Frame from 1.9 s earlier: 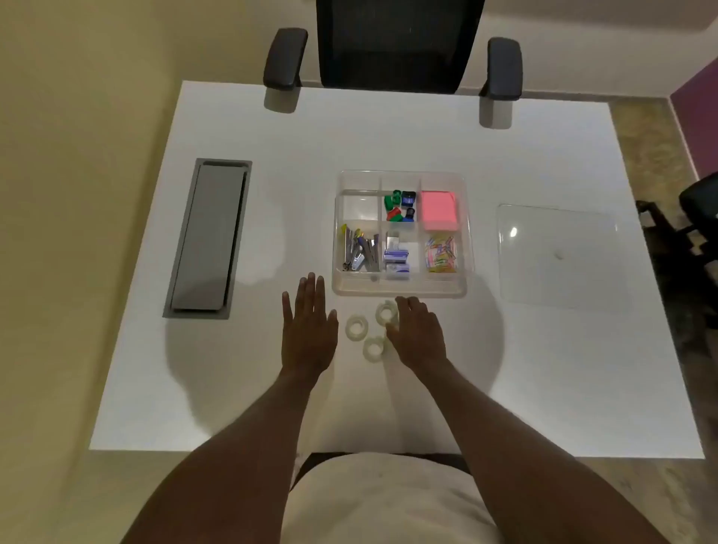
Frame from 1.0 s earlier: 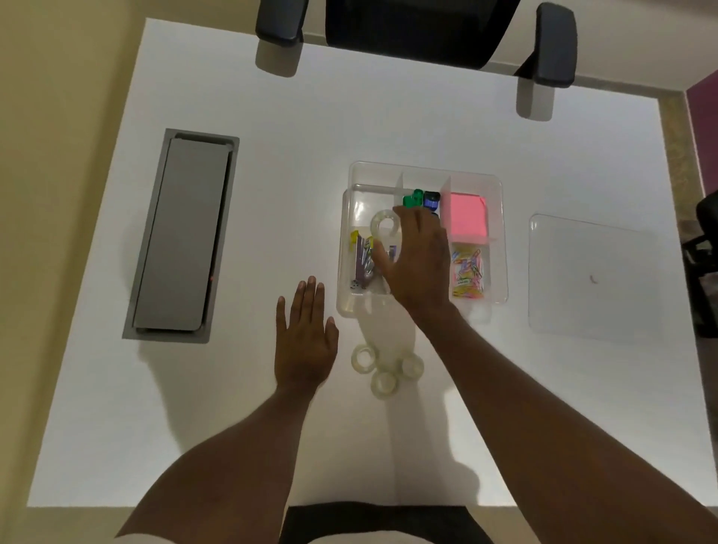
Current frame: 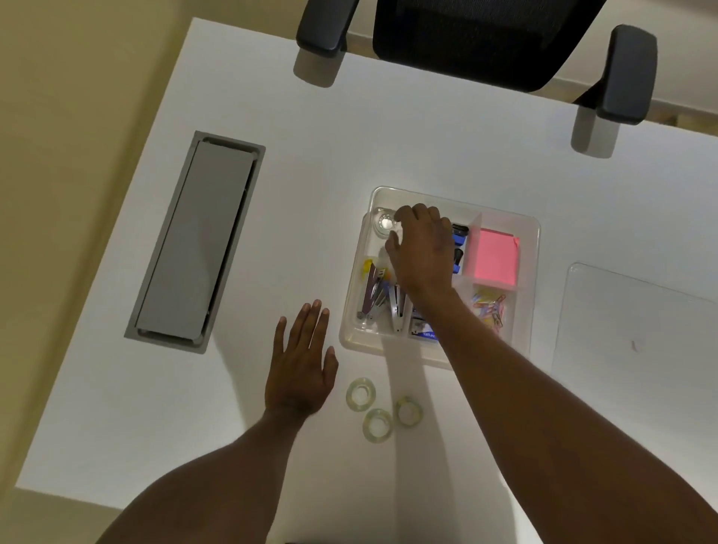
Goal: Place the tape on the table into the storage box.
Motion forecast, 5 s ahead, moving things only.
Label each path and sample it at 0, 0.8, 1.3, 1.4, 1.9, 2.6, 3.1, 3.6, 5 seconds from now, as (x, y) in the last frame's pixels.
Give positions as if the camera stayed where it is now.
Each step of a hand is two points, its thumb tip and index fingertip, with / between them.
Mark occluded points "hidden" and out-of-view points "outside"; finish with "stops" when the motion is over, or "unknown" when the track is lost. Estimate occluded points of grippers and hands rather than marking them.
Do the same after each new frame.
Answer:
clear tape roll: (408, 412) (406, 412) (411, 285) (413, 259) (407, 250) (401, 239) stops
clear tape roll: (360, 394) (360, 394) (360, 394) (360, 394) (360, 394) (360, 394) (362, 394) (359, 369) hidden
right hand: (398, 239)/(400, 229) (406, 435)/(405, 398) (399, 304)/(417, 272) (404, 276)/(419, 244) (411, 234)/(410, 221) (383, 322)/(387, 318) (347, 409)/(374, 378) (344, 368)/(371, 339) (375, 261)/(382, 255)

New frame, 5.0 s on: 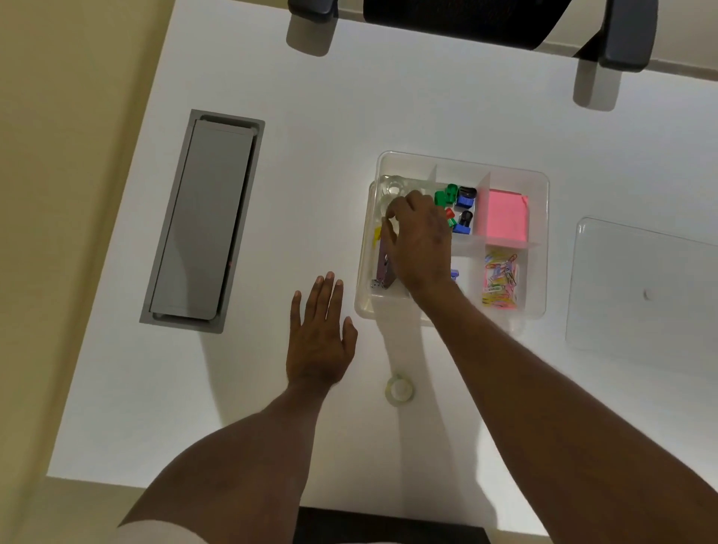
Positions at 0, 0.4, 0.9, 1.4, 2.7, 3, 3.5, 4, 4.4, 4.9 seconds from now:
clear tape roll: (401, 390) (401, 390) (400, 390) (400, 303) (408, 199) (407, 199) (402, 194) (402, 195) (405, 195) hidden
right hand: (388, 226)/(394, 219) (375, 330)/(388, 319) (387, 408)/(405, 375) (386, 318)/(403, 284) (425, 210)/(415, 181) (415, 215)/(408, 176) (416, 198)/(399, 175) (415, 197)/(403, 176) (412, 203)/(406, 171) (411, 219)/(384, 194)

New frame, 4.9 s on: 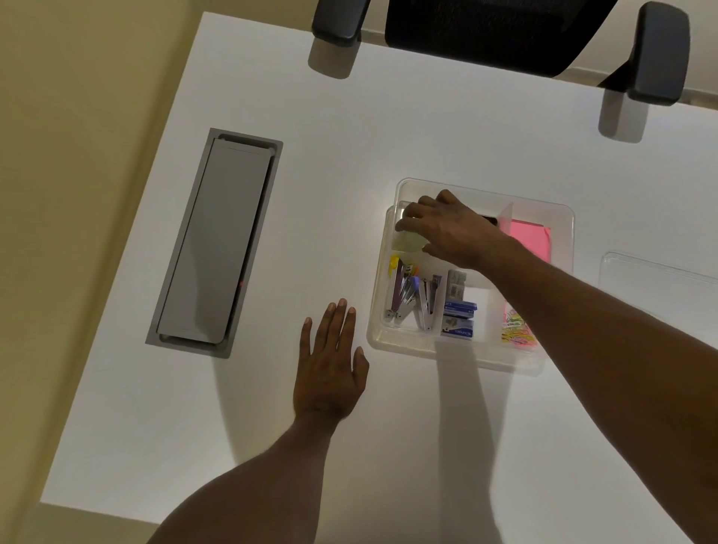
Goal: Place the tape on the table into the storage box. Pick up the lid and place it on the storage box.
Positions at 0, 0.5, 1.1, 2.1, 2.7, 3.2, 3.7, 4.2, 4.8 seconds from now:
left hand: (359, 346)/(347, 308) (359, 346)/(348, 309) (359, 347)/(348, 309) (359, 347)/(348, 309) (359, 347)/(348, 308) (356, 350)/(348, 311) (398, 425)/(376, 368) (441, 449)/(418, 402) (605, 428)/(587, 384)
right hand: (429, 248)/(402, 222) (434, 249)/(401, 230) (444, 217)/(423, 204) (433, 228)/(423, 216) (445, 257)/(433, 230) (439, 355)/(441, 326) (481, 484)/(494, 435) (550, 500)/(573, 455) (705, 453)/outside

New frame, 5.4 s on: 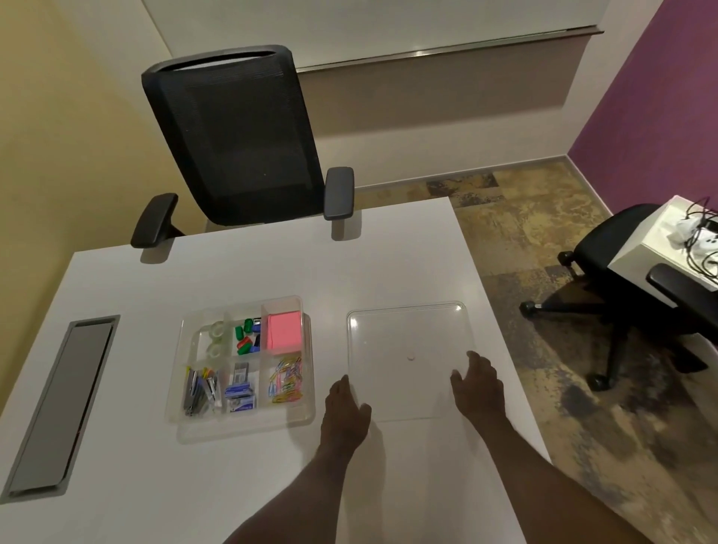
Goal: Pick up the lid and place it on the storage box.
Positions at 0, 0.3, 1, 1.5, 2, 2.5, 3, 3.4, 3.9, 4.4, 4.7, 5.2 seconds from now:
clear plastic lid: (411, 358) (411, 358) (413, 376) (394, 364) (295, 342) (194, 335) (195, 358) (221, 355) (236, 359) (244, 356) (247, 361) (261, 399)
left hand: (364, 404)/(342, 377) (363, 389)/(336, 366) (347, 366)/(352, 362) (307, 366)/(314, 359) (183, 343)/(194, 345) (26, 332)/(91, 346) (79, 368)/(83, 358) (131, 376)/(133, 374) (163, 374)/(165, 380) (173, 367)/(173, 368) (175, 373)/(175, 373) (184, 417)/(187, 418)
right hand: (456, 372)/(470, 355) (455, 363)/(473, 346) (469, 357)/(483, 356) (471, 360)/(466, 354) (382, 340)/(376, 338) (287, 328)/(279, 316) (257, 334)/(276, 330) (282, 345)/(290, 333) (291, 343)/(299, 335) (296, 341)/(304, 334) (300, 347)/(308, 342) (319, 384)/(326, 377)

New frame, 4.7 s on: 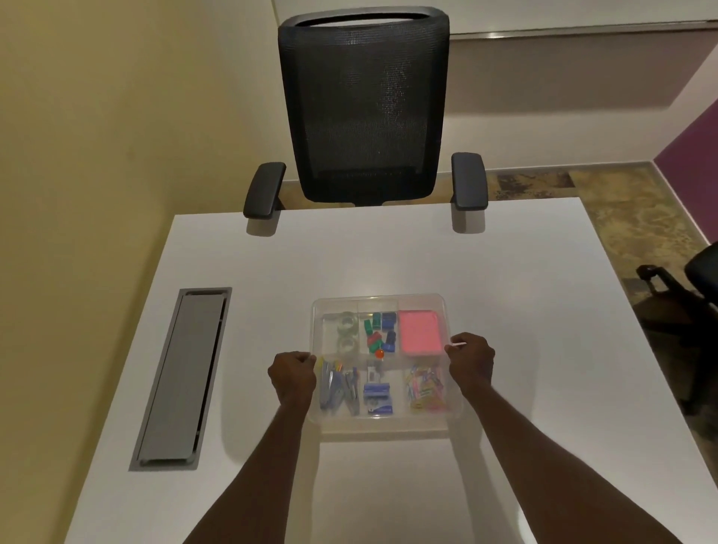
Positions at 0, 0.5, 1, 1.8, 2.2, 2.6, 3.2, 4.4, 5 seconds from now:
clear plastic lid: (380, 354) (402, 401) (402, 402) (410, 401) (410, 399) (409, 400) stops
left hand: (313, 360)/(310, 359) (330, 409)/(330, 410) (393, 402)/(365, 355) (427, 400)/(407, 334) (427, 398)/(406, 335) (427, 399)/(406, 334) (368, 369)/(353, 335) (423, 443)/(405, 368) (425, 446)/(407, 368)
right hand: (451, 349)/(455, 343) (478, 392)/(482, 385) (438, 392)/(454, 353) (439, 380)/(461, 330) (439, 380)/(459, 330) (440, 378)/(458, 328) (405, 393)/(406, 345) (441, 414)/(450, 375) (457, 504)/(486, 453)

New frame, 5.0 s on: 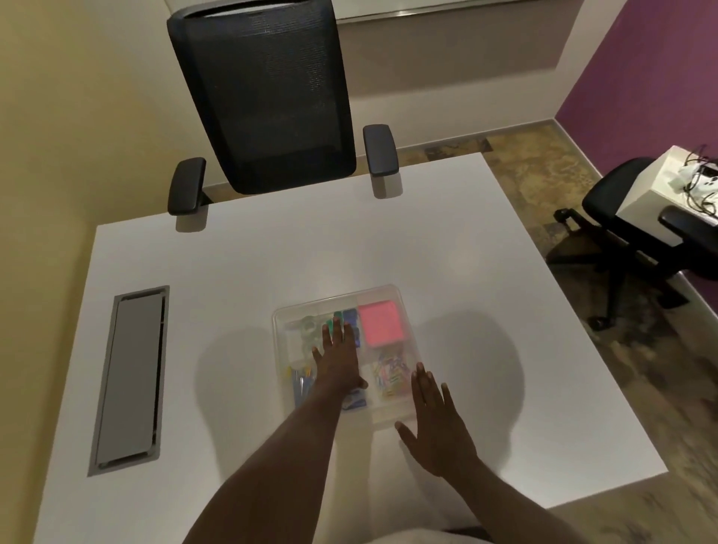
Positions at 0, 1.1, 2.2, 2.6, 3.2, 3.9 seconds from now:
clear plastic lid: (346, 351) (342, 356) (342, 354) (343, 351) (329, 312) (321, 284)
clear compartment storage box: (347, 358) (347, 358) (347, 358) (346, 357) (333, 321) (326, 295)
left hand: (367, 383)/(343, 320) (331, 418)/(297, 393) (346, 387)/(308, 356) (353, 399)/(299, 358) (336, 352)/(287, 315) (325, 322)/(281, 288)
right hand: (397, 421)/(417, 375) (372, 426)/(363, 379) (389, 375)/(412, 340) (384, 387)/(410, 335) (366, 342)/(393, 297) (355, 313)/(382, 272)

